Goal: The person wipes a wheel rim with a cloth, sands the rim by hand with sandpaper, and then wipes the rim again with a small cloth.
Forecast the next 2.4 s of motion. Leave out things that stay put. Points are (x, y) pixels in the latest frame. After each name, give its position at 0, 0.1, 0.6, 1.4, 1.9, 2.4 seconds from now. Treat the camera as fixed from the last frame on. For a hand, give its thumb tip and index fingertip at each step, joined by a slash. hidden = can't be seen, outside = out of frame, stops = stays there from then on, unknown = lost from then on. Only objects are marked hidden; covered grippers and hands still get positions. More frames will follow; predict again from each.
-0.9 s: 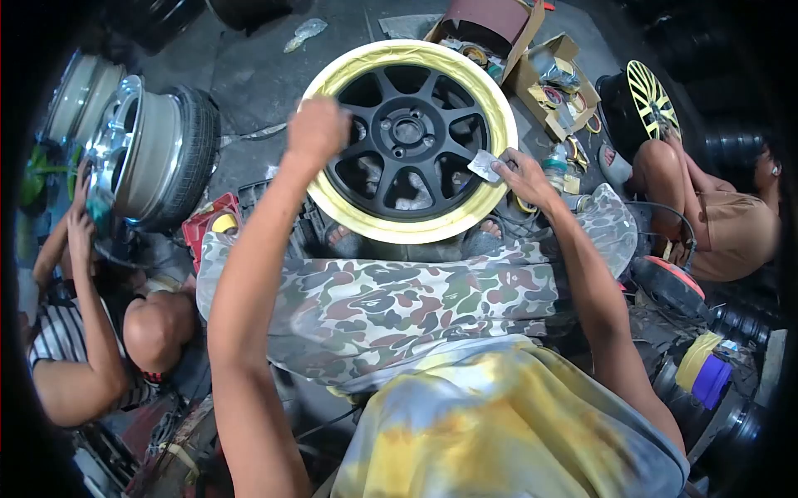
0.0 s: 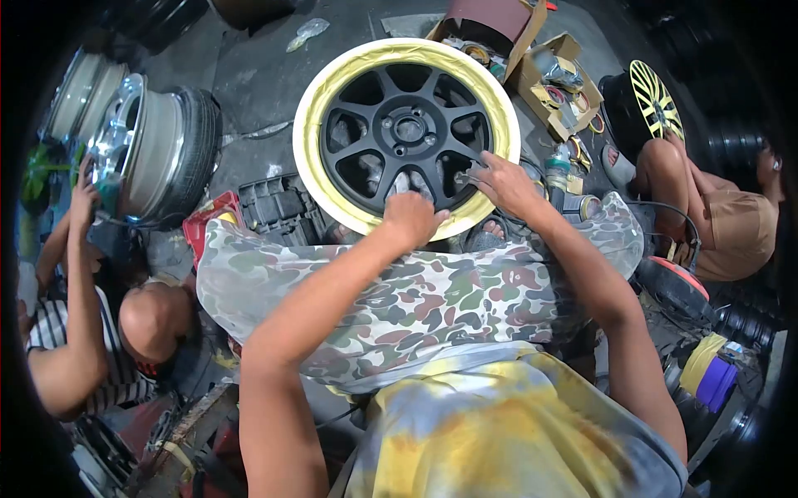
small gray sandpaper piece: (474, 173) (475, 174) (456, 183) (470, 184) (479, 175) (449, 194)
left hand: (446, 212)/(413, 218) (445, 182)/(412, 190) (323, 154)/(302, 160) (328, 129)/(311, 129) (337, 117)/(321, 116) (335, 121)/(319, 120)
right hand: (477, 180)/(477, 175) (475, 178)/(476, 172) (456, 203)/(459, 199) (472, 193)/(465, 183) (484, 185)/(477, 172) (449, 195)/(460, 198)

